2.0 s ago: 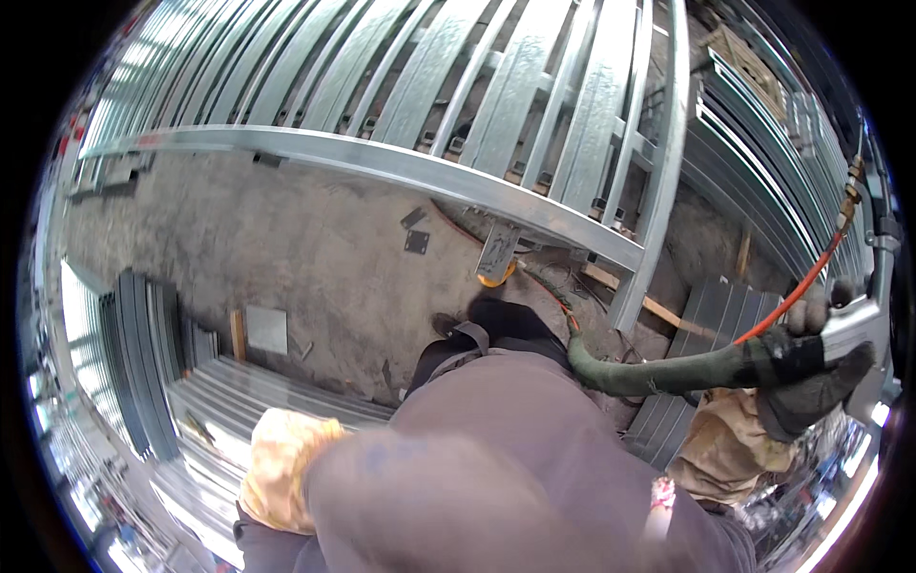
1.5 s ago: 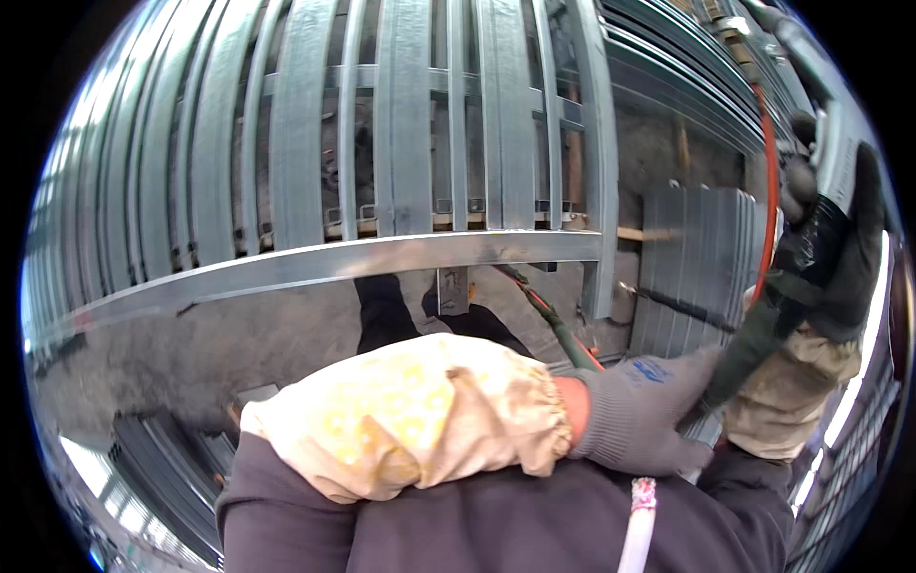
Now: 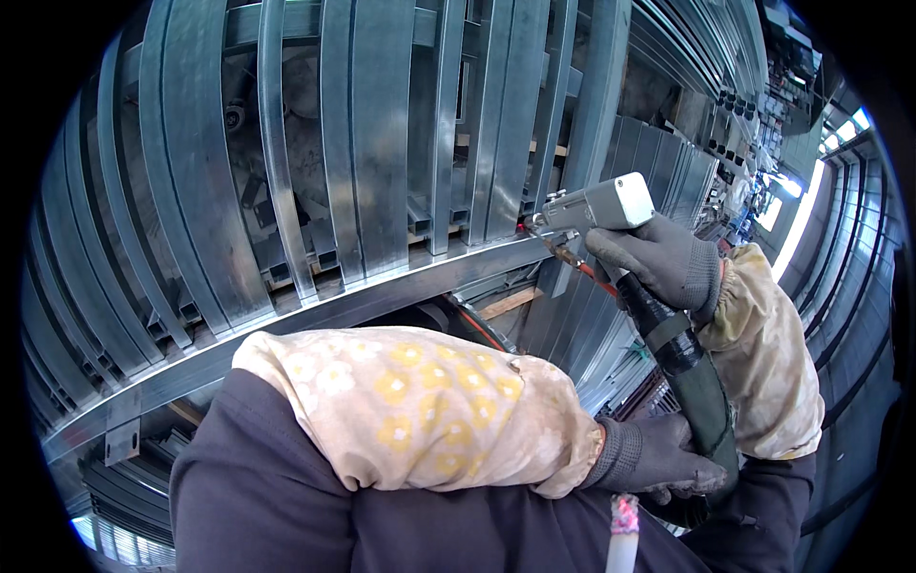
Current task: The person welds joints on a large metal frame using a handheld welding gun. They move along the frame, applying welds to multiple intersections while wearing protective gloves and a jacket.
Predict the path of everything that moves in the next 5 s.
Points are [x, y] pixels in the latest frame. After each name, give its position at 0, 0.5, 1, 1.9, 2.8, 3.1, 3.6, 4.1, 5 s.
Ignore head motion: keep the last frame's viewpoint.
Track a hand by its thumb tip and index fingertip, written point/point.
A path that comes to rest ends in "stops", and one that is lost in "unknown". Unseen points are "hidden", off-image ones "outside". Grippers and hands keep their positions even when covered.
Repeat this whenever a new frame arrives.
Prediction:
handheld welding gun with hose: [601, 208] [600, 205] [602, 206] [602, 209] [775, 293] [627, 424] hidden hidden hidden
lit cigarette: [623, 536] [623, 536] [623, 536] [623, 536] [623, 536] [623, 536] [623, 536] [198, 514] hidden
left hand: [721, 477]/[711, 480] [721, 481]/[712, 481] [724, 478]/[703, 486] [717, 487]/[704, 490] [576, 481]/[556, 401] [486, 504]/[472, 441] outside/[152, 569] unknown
right hand: [589, 241]/[585, 247] [592, 235]/[590, 250] [596, 236]/[591, 250] [594, 236]/[592, 255] [745, 383]/[712, 304] [582, 531]/[546, 450] unknown

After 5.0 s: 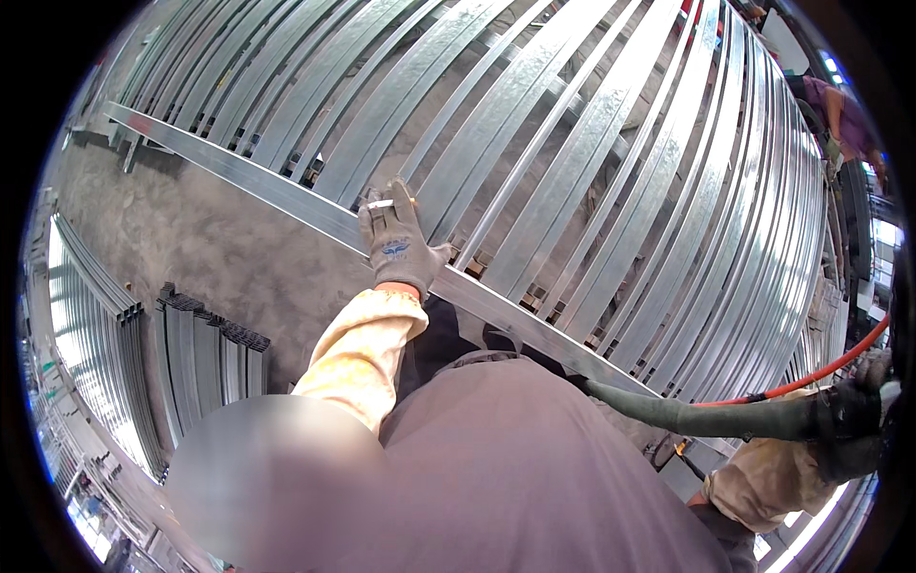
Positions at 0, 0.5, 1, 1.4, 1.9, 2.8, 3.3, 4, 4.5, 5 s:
handheld welding gun with hose: [876, 408] [840, 326] [767, 234] [690, 173] [547, 201] [506, 206] [507, 210] [508, 215] stops
lit cigarette: [386, 203] [376, 203] [371, 197] [347, 177] [348, 154] [340, 150] [340, 150] [342, 150] [339, 150] [299, 162]
left hand: [440, 246]/[390, 178] [436, 247]/[387, 176] [431, 238]/[377, 174] [419, 211]/[353, 155] [410, 207]/[364, 137] [413, 202]/[366, 127] [410, 201]/[366, 128] [409, 199]/[365, 127] [403, 188]/[361, 128] [352, 155]/[312, 133]

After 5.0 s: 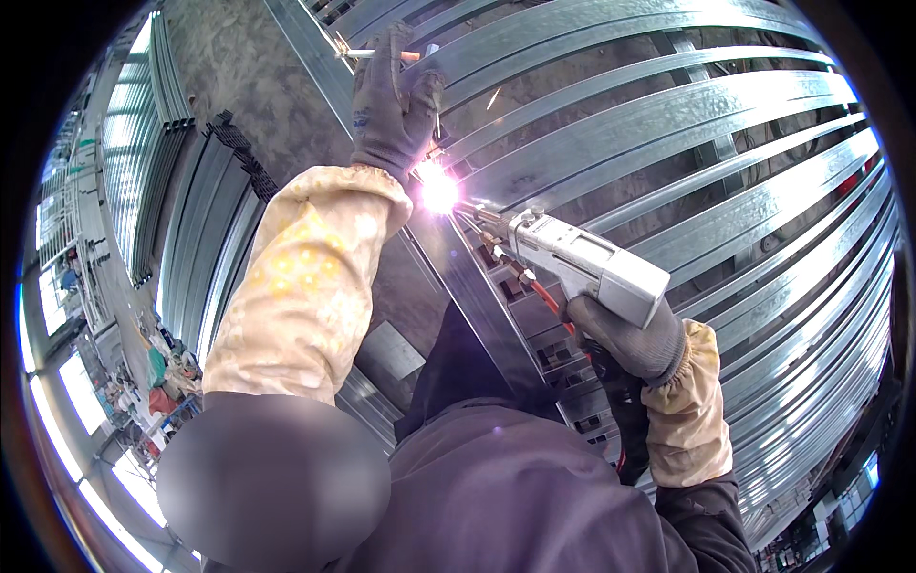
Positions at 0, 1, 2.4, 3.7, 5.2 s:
handheld welding gun with hose: [591, 266] [597, 277] [605, 294] [608, 310] [620, 275]
lit cigarette: [375, 54] [373, 53] [371, 54] [323, 157] [323, 158]
left hand: [444, 76]/[406, 28] [426, 69]/[395, 25] [419, 67]/[401, 32] [367, 145]/[330, 130] [361, 144]/[326, 127]
right hand: [570, 314]/[562, 269] [575, 324]/[568, 282] [583, 340]/[575, 291] [589, 354]/[576, 304] [593, 316]/[584, 278]

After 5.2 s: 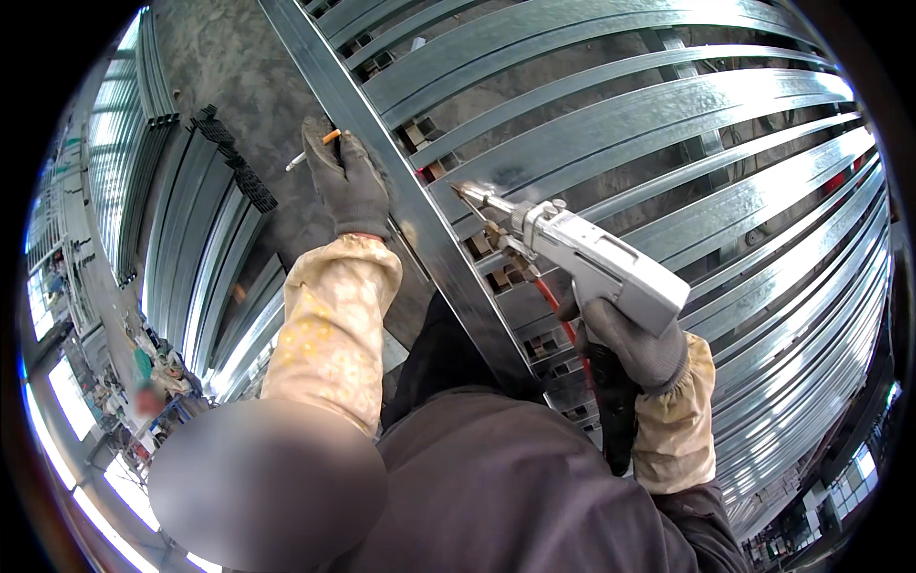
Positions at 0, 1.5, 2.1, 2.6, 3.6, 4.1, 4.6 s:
handheld welding gun with hose: [608, 268] [575, 262] [577, 267] [573, 272] stops
right hand: [582, 308]/[573, 271] [553, 305]/[547, 274] [559, 306]/[547, 281] [548, 317]/[540, 267] [554, 318]/[549, 251] [555, 320]/[549, 257] [555, 321]/[548, 271]

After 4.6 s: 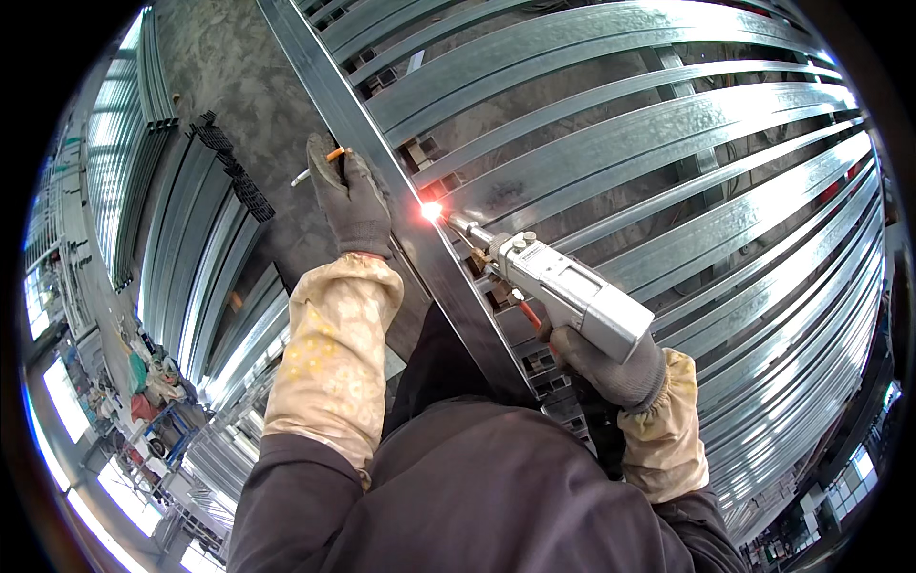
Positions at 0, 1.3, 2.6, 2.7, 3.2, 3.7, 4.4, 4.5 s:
handheld welding gun with hose: [577, 295] [567, 291] [568, 290] [569, 290] [594, 291] [705, 366] [509, 553] [476, 561]
lit cigarette: [316, 168] [317, 168] [316, 169] [318, 168] [317, 168] [332, 150] [343, 170] [330, 175]
left hand: [352, 156]/[318, 137] [352, 156]/[320, 142] [353, 157]/[316, 139] [354, 156]/[318, 138] [348, 157]/[310, 140] [358, 145]/[326, 129] [328, 193]/[312, 157] [316, 199]/[301, 163]
right hand: [553, 340]/[547, 291] [545, 335]/[541, 280] [547, 335]/[539, 281] [547, 334]/[538, 282] [573, 328]/[561, 285] [680, 417]/[676, 346] [409, 555]/[527, 455] [375, 555]/[501, 453]

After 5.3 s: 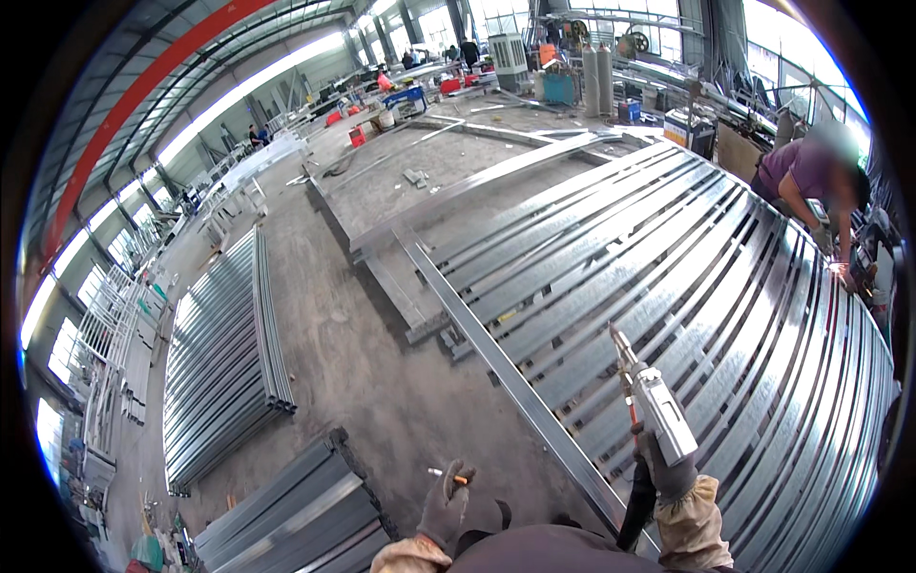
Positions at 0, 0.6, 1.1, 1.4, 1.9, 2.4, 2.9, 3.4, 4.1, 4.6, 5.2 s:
handheld welding gun with hose: [661, 413] [590, 285] [594, 166] [564, 169] [551, 206] [621, 281] [665, 260] [567, 202] [463, 198] [476, 207] [503, 232]
lit cigarette: [448, 476] [411, 313] [434, 294] [452, 273] stops
left hand: [465, 491]/[458, 463] [336, 284]/[395, 257] [323, 219]/[399, 189] [395, 196]/[447, 199] [527, 290]/[538, 281] [538, 350]/[554, 349] [599, 375]/[621, 349] [523, 350]/[546, 348] [488, 323]/[503, 327] [464, 318]/[480, 327] [492, 343]/[500, 352]
right hand: [645, 436]/[658, 397] [566, 298]/[585, 287] [588, 161]/[594, 172] [553, 175]/[561, 186] [525, 202]/[563, 179] [559, 312]/[577, 297] [622, 282]/[641, 291] [530, 241]/[539, 249] [463, 267]/[499, 262] [487, 415]/[485, 415] [498, 443]/[503, 433]

